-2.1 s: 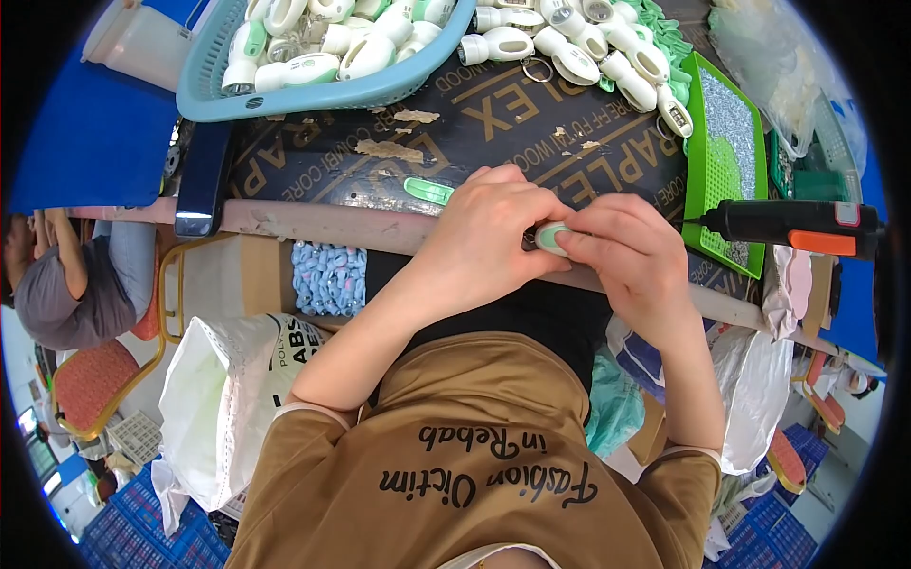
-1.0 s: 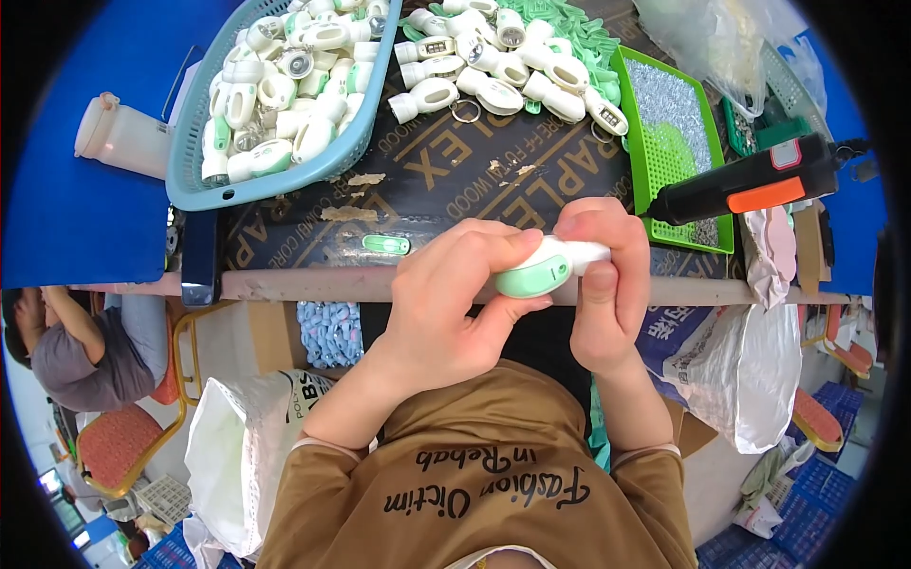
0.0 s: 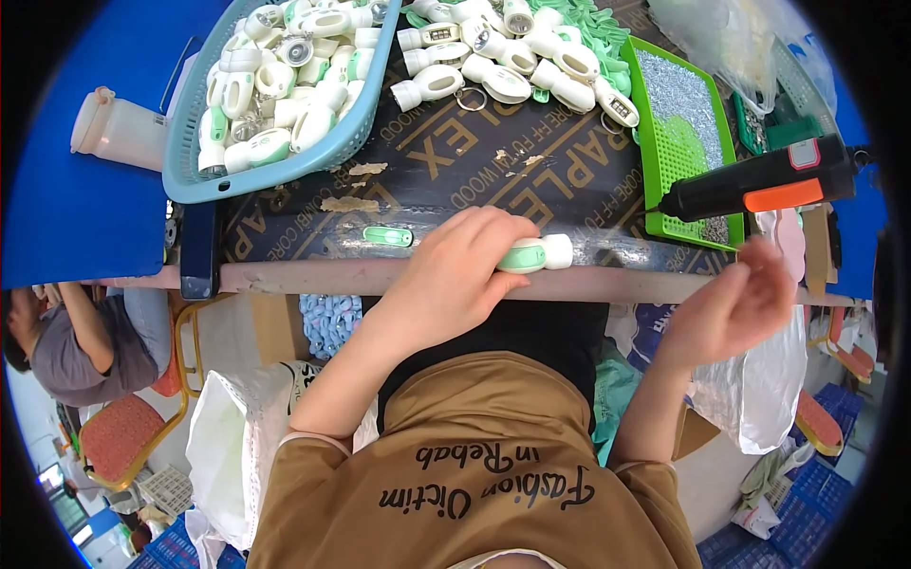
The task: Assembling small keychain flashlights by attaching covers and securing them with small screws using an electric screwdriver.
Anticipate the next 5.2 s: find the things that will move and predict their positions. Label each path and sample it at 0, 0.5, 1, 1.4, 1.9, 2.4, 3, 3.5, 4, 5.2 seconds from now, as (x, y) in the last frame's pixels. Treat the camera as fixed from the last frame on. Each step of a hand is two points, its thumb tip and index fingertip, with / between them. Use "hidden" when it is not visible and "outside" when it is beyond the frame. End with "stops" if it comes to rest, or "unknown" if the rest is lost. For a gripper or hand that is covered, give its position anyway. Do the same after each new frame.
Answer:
green battery cover: (522, 257) (527, 254) (525, 256) (527, 257) (527, 257) (527, 258) (535, 253) (538, 255) hidden (543, 256)
black and orange electric screwdriver: (762, 179) (783, 208) (828, 265) (809, 236) (803, 236) (800, 234) (766, 269) (714, 236) (708, 243) (692, 242)
left hand: (525, 283)/(528, 241) (516, 288)/(523, 259) (515, 280)/(521, 261) (518, 279)/(521, 263) (516, 278)/(520, 263) (516, 278)/(518, 264) (523, 280)/(526, 259) (524, 280)/(527, 263) unknown
right hand: (731, 262)/(779, 257) (741, 232)/(771, 155) (848, 278)/(841, 214) (798, 193)/(808, 178) (784, 192)/(793, 185) (782, 190)/(789, 184) (853, 424)/(820, 200) (841, 354)/(735, 138) (832, 366)/(724, 143) (820, 387)/(693, 160)

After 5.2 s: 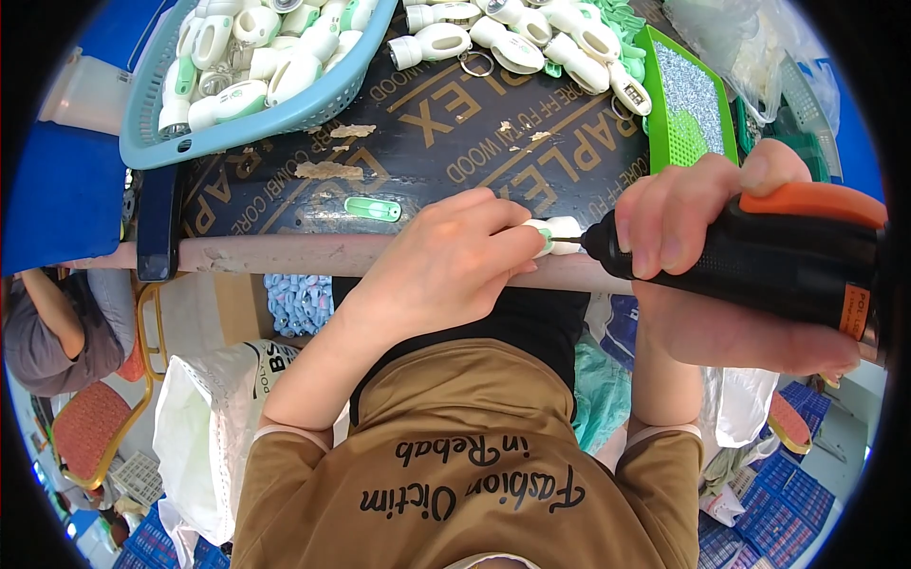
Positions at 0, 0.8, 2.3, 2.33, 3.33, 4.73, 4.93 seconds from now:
white keychain flashlight: (549, 235) (548, 235) (595, 291) (593, 292) (573, 309) hidden hidden
black and orange electric screwdriver: (744, 252) (744, 262) (773, 197) stops
white keychain flashlight: (508, 46) (508, 46) (508, 46) (508, 46) (508, 46) (508, 46) (490, 37)
left hand: (522, 266)/(530, 247) (516, 260)/(527, 245) (593, 327)/(610, 298) (592, 327)/(608, 298) (552, 343)/(580, 292) outside (464, 204)/(479, 163)
right hand: (834, 405)/(755, 167) (815, 395)/(748, 185) (665, 318)/(586, 255) (664, 315)/(583, 258) (639, 359)/(606, 167) (522, 86)/(525, 55) (516, 64)/(518, 37)

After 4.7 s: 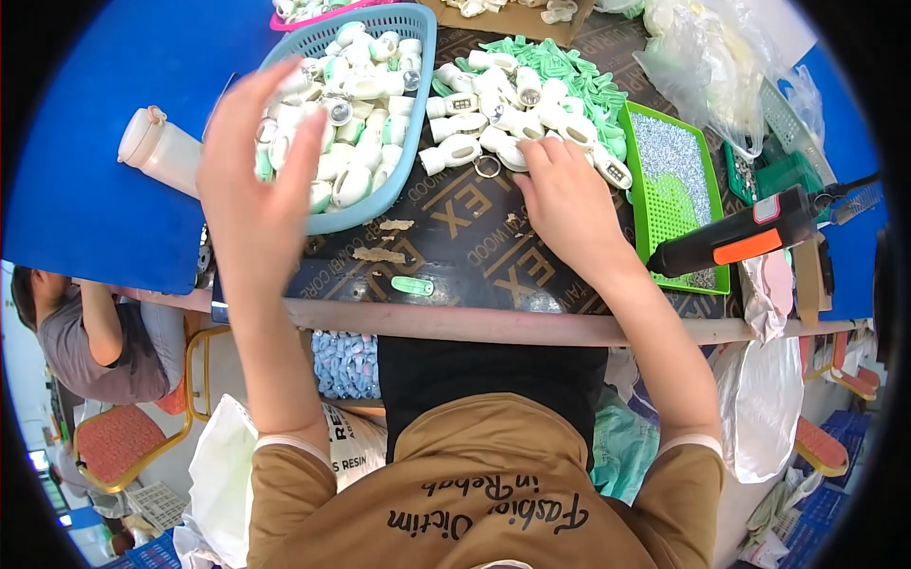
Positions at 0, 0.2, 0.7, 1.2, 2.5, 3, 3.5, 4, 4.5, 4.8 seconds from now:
black and orange electric screwdriver: (737, 235) (737, 235) (737, 235) (737, 235) (737, 235) (737, 235) (737, 235) (794, 282) (787, 259) (782, 255)
white keychain flashlight: (504, 147) (497, 139) (455, 255) (519, 294) (525, 305) (533, 304) (543, 304) stops
green battery cover: hidden hidden (531, 173) (550, 206) (518, 308) (523, 307) (536, 305) stops
left hand: (314, 120)/(298, 73) (474, 281)/(483, 252) (466, 274)/(465, 227) (519, 318)/(514, 278) (529, 322)/(531, 290) (526, 323)/(528, 291) (531, 329)/(532, 312) (529, 327)/(530, 312) (526, 327)/(521, 316) (526, 326)/(522, 315)
right hand: (525, 180)/(525, 153) (521, 160)/(520, 137) (516, 286)/(514, 245) (566, 204)/(566, 196) (558, 326)/(537, 302) (566, 321)/(539, 305) (760, 265)/(805, 243) (789, 294)/(810, 216) (831, 298)/(785, 209) (826, 284)/(776, 213)

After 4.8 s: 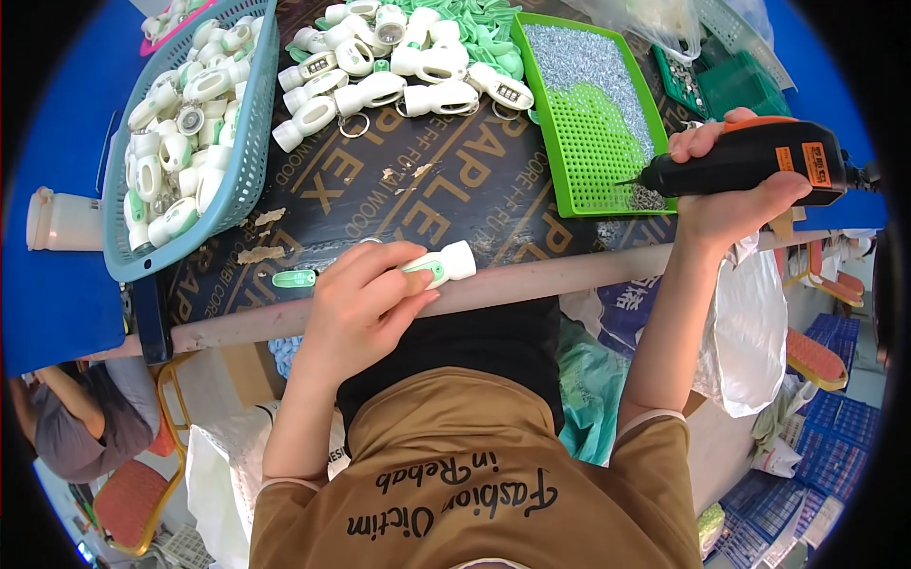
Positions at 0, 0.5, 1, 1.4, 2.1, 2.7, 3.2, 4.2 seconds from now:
black and orange electric screwdriver: (744, 161) (742, 157) (673, 207) (576, 210) (558, 225) (563, 236) (650, 82) (664, 104)
left hand: (432, 294)/(420, 283) (432, 294)/(420, 283) (435, 292)/(427, 275) (439, 292)/(432, 278) (439, 290)/(434, 278) (440, 288)/(431, 279) (430, 290)/(413, 273) (386, 251)/(443, 255)
right hand: (811, 195)/(729, 111) (810, 187)/(720, 106) (869, 280)/(683, 77) (827, 369)/(517, 87) (801, 392)/(492, 111) (781, 390)/(510, 146) (674, 99)/(665, 57) (505, 263)/(447, 204)

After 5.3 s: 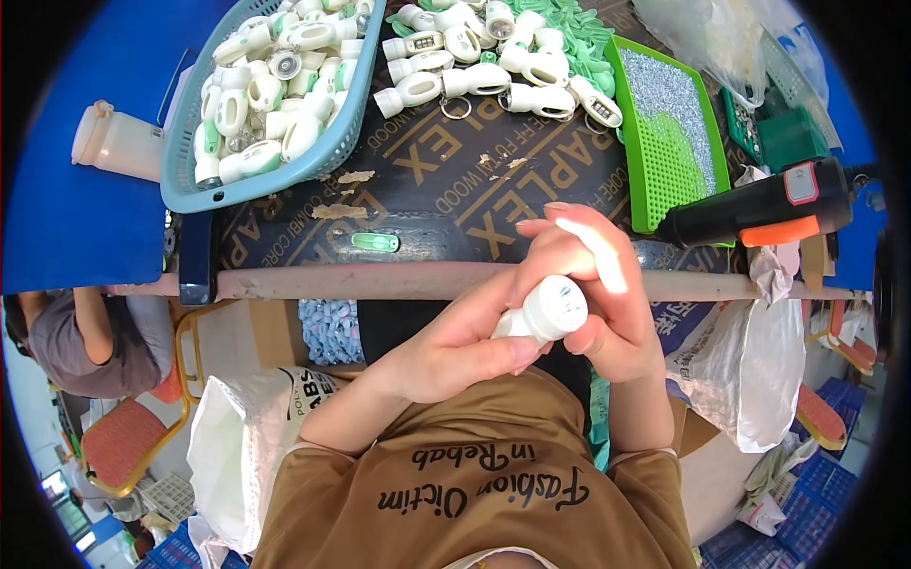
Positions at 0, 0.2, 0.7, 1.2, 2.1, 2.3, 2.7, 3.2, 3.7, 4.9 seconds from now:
white keychain flashlight: (541, 313) (540, 313) (536, 307) (524, 297) hidden hidden hidden hidden hidden hidden
white keychain flashlight: (539, 100) (539, 100) (539, 100) (539, 100) (532, 104) (536, 134) (470, 224) (209, 228) (501, 227) (519, 252)
green battery cover: (374, 242) (374, 242) (374, 242) (374, 242) (374, 242) (374, 242) (374, 242) (366, 245) (545, 274) (503, 255)
left hand: (538, 342)/(570, 284) (531, 343)/(562, 287) (524, 337)/(561, 292) (519, 315)/(555, 285) (363, 156)/(376, 134) (428, 214)/(439, 191) (450, 240)/(469, 197) (188, 277)/(206, 212) (497, 250)/(494, 214) (509, 274)/(513, 230)
right hand: (581, 353)/(550, 197) (583, 355)/(542, 192) (583, 349)/(538, 189) (562, 310)/(533, 185) (551, 124)/(534, 95) (565, 162)/(559, 111) (545, 240)/(539, 162) (398, 253)/(385, 232) (584, 289)/(562, 267) (706, 255)/(710, 244)

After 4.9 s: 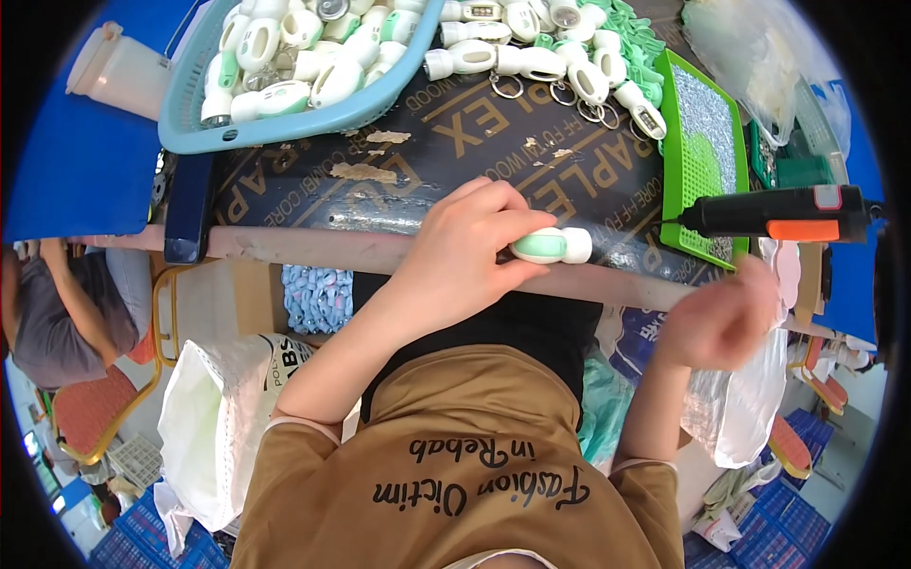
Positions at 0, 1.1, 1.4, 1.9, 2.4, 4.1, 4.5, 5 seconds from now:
black and orange electric screwdriver: (776, 215) (821, 262) (815, 247) (811, 242) (810, 240) (727, 264) (714, 275) (778, 234)
green battery cover: (539, 246) (568, 254) (568, 253) (567, 252) (567, 253) (551, 247) stops
left hand: (536, 266)/(548, 222) (531, 276)/(542, 260) (530, 273)/(541, 257) (532, 272)/(537, 257) (529, 272)/(534, 257) (539, 276)/(548, 259) stops
right hand: (733, 280)/(738, 270) (856, 320)/(828, 212) (838, 250)/(809, 204) (833, 237)/(806, 202) (834, 239)/(806, 202) (816, 425)/(746, 204) (812, 435)/(734, 195) (835, 318)/(792, 172)

